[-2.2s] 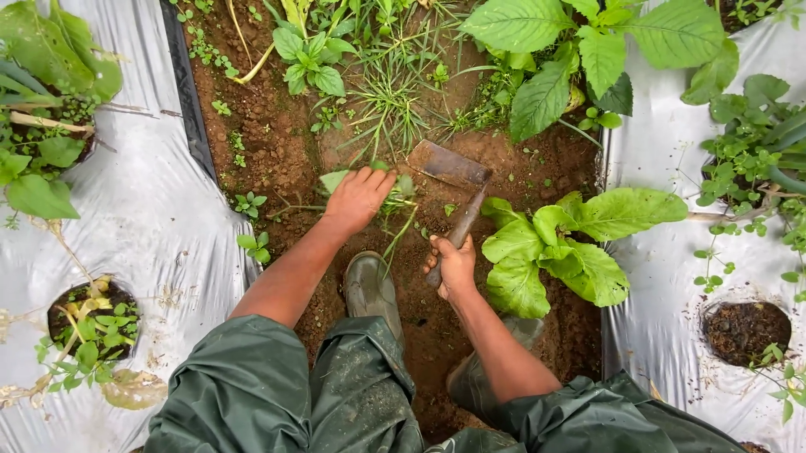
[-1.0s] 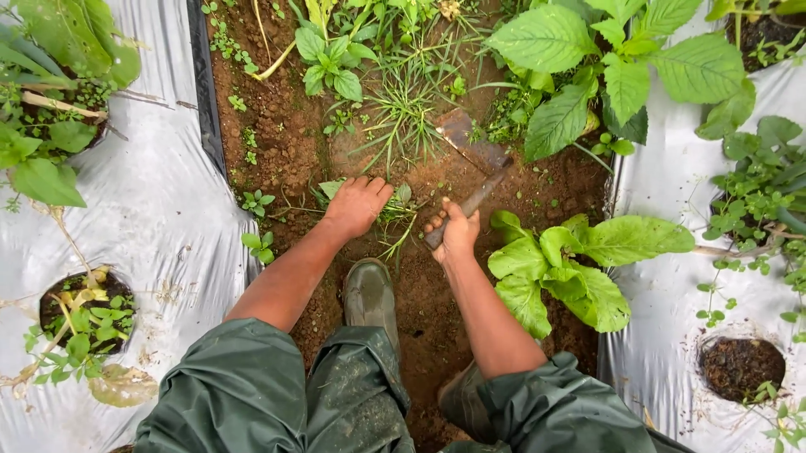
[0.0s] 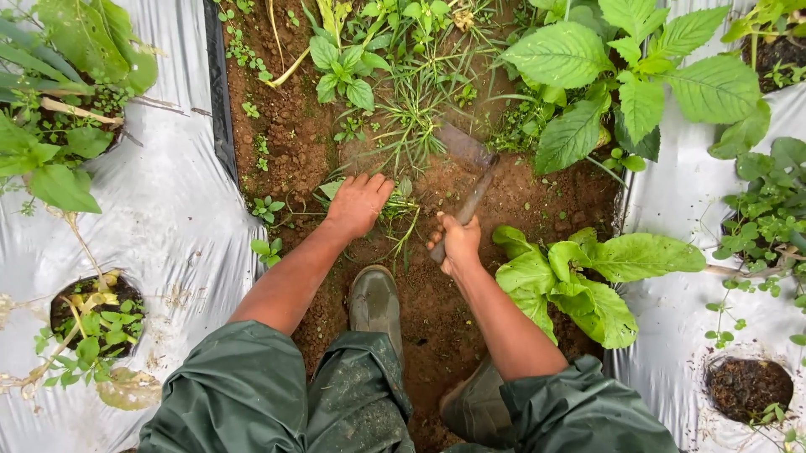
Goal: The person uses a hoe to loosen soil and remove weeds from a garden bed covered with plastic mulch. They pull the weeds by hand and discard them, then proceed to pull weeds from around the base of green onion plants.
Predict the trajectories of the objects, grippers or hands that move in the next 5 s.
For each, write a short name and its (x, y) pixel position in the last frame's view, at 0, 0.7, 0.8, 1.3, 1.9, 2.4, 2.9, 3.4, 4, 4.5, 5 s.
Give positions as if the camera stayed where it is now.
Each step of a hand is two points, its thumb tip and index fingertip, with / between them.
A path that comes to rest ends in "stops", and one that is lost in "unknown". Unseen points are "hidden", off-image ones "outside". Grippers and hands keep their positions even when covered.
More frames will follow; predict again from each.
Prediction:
short-handled hoe: (479, 186) (464, 149) (462, 145) (444, 208) (461, 164) (454, 154) (456, 147) (430, 156) (419, 143) (418, 161) (419, 141)
left hand: (377, 197)/(389, 184) (377, 192)/(385, 179) (378, 192)/(387, 178) (385, 197)/(408, 178) (359, 203)/(363, 168) (364, 228)/(365, 187) (366, 216)/(372, 198) (365, 209)/(368, 196) stops
right hand: (441, 209)/(451, 208) (427, 173)/(438, 172) (425, 182)/(436, 182) (415, 247)/(423, 241) (427, 195)/(437, 191) (420, 190)/(432, 188) (418, 179)/(430, 177) (402, 195)/(412, 190) (390, 181)/(401, 176) (400, 206)/(412, 196) (398, 184)/(410, 176)

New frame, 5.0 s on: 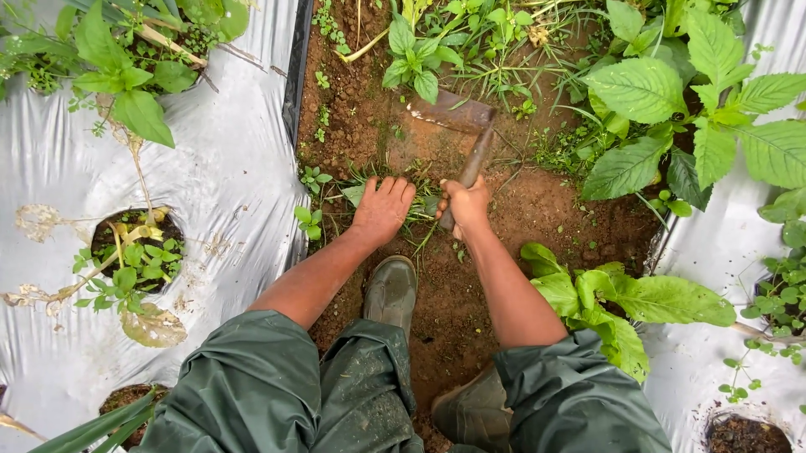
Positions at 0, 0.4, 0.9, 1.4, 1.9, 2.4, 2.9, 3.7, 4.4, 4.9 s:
short-handled hoe: (476, 148) (470, 158) (523, 180) (538, 172) (568, 186) (564, 197) (569, 231) (568, 247) (548, 231) (506, 248)
bunch of weeds: (407, 201) (407, 201) (407, 201) (407, 201) (407, 201) (407, 201) (407, 201) (407, 201) (407, 201) (417, 224)
left hand: (401, 205)/(409, 192) (401, 205)/(409, 191) (403, 222)/(418, 202) (405, 220)/(420, 199) (403, 220)/(417, 199) (401, 222)/(416, 200) (401, 222)/(417, 199) (401, 224)/(416, 200) (408, 250)/(436, 201) (418, 229)/(438, 213)
right hand: (446, 186)/(458, 181) (441, 198)/(452, 192) (479, 212)/(493, 208) (490, 208)/(502, 201) (509, 212)/(522, 211) (496, 212)/(509, 214) (496, 233)/(508, 241) (496, 250)/(507, 256) (475, 238)/(488, 242) (453, 278)/(465, 275)

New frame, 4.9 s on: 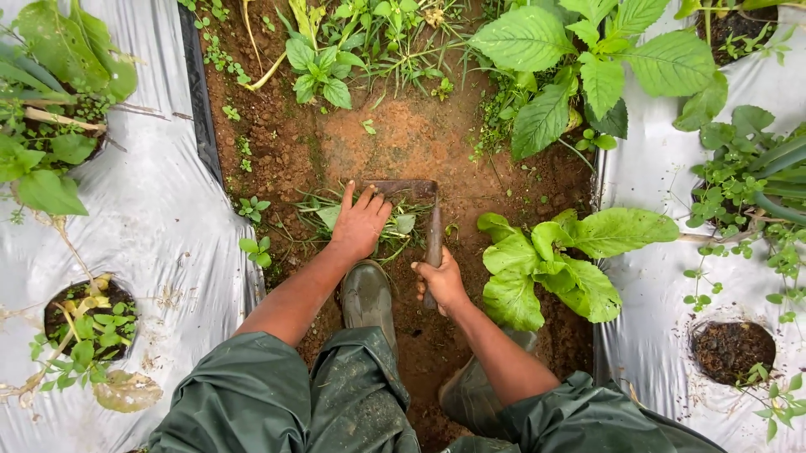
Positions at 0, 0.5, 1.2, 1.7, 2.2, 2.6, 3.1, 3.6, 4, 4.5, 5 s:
short-handled hoe: (432, 220) (492, 214) stops
bunch of weeds: (375, 221) (372, 189) (372, 188) (371, 185) (404, 210) (357, 201) (346, 197) (336, 189) (351, 191) (353, 189) (371, 197)
left hand: (374, 226)/(388, 205) (367, 212)/(349, 179) (365, 206)/(344, 182) (368, 200)/(338, 174) (409, 215)/(370, 202) (365, 210)/(325, 199) (352, 205)/(314, 195) (345, 201)/(307, 194) (362, 203)/(322, 190) (360, 205)/(322, 192) (378, 211)/(341, 190)
right hand: (414, 264)/(425, 257) (457, 230)/(495, 219) (413, 230)/(409, 220) (414, 212)/(413, 199) (437, 228)/(438, 178) (445, 207)/(453, 179) (418, 200)/(412, 193) (393, 198)/(392, 195) (427, 210)/(428, 201) (448, 195)/(451, 183) (426, 177)/(423, 168)

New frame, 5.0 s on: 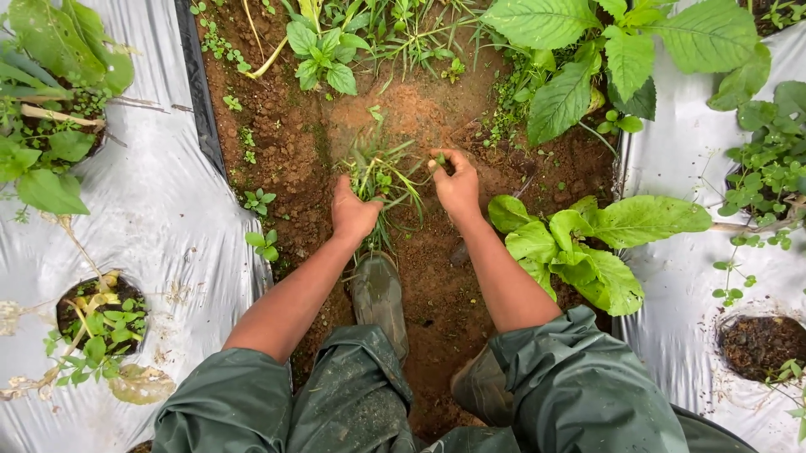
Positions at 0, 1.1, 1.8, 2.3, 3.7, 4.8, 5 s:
bunch of weeds: (378, 182) (423, 144) (630, 92) (746, 314) outside outside outside
left hand: (384, 197)/(346, 176) (430, 203)/(408, 130) (789, 182)/(690, 105) outside (739, 302)/(681, 258) (677, 305)/(651, 270) (669, 308)/(645, 279)
right hand: (434, 161)/(431, 152) (406, 157)/(427, 133) (683, 134)/(733, 87) outside outside outside outside

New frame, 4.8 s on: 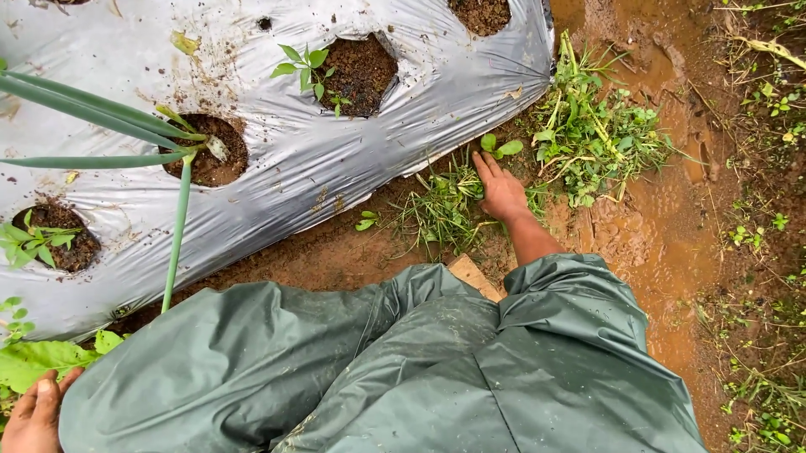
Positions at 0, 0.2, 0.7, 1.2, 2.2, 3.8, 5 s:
left hand: (53, 374)/(55, 379) (61, 373)/(67, 376) (71, 374)/(76, 373) (60, 375)/(62, 374) (45, 387)/(53, 381) unknown
right hand: (481, 207)/(475, 154) (470, 200)/(476, 153) (467, 199)/(472, 159) (459, 196)/(466, 161) (427, 225)/(441, 175) (458, 184)/(472, 180) (231, 107)/(225, 84)

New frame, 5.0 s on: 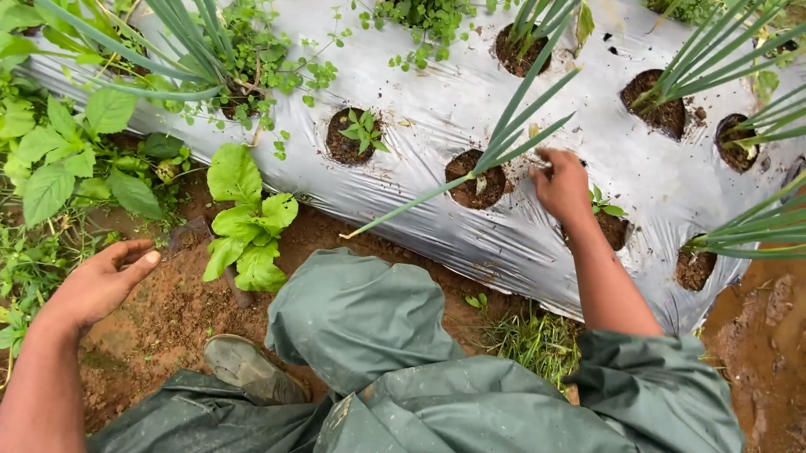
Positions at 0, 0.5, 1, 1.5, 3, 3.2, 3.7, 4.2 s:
long green onion leaf: (409, 205) (409, 205) (409, 205) (409, 205) (493, 188) (488, 160) (467, 278) (598, 412)
left hand: (159, 256)/(151, 248) (163, 262)/(155, 251) (173, 256)/(167, 244) (175, 264)/(166, 250) (190, 253)/(185, 241) (190, 253)/(185, 242) (199, 245)/(195, 233) (210, 229)/(201, 209)
right hand: (530, 175)/(535, 162) (539, 151)/(535, 148) (449, 282)/(437, 267) (471, 199)/(469, 197) (478, 191)/(478, 180) (481, 191)/(472, 183) (506, 252)/(500, 246) (650, 388)/(665, 376)

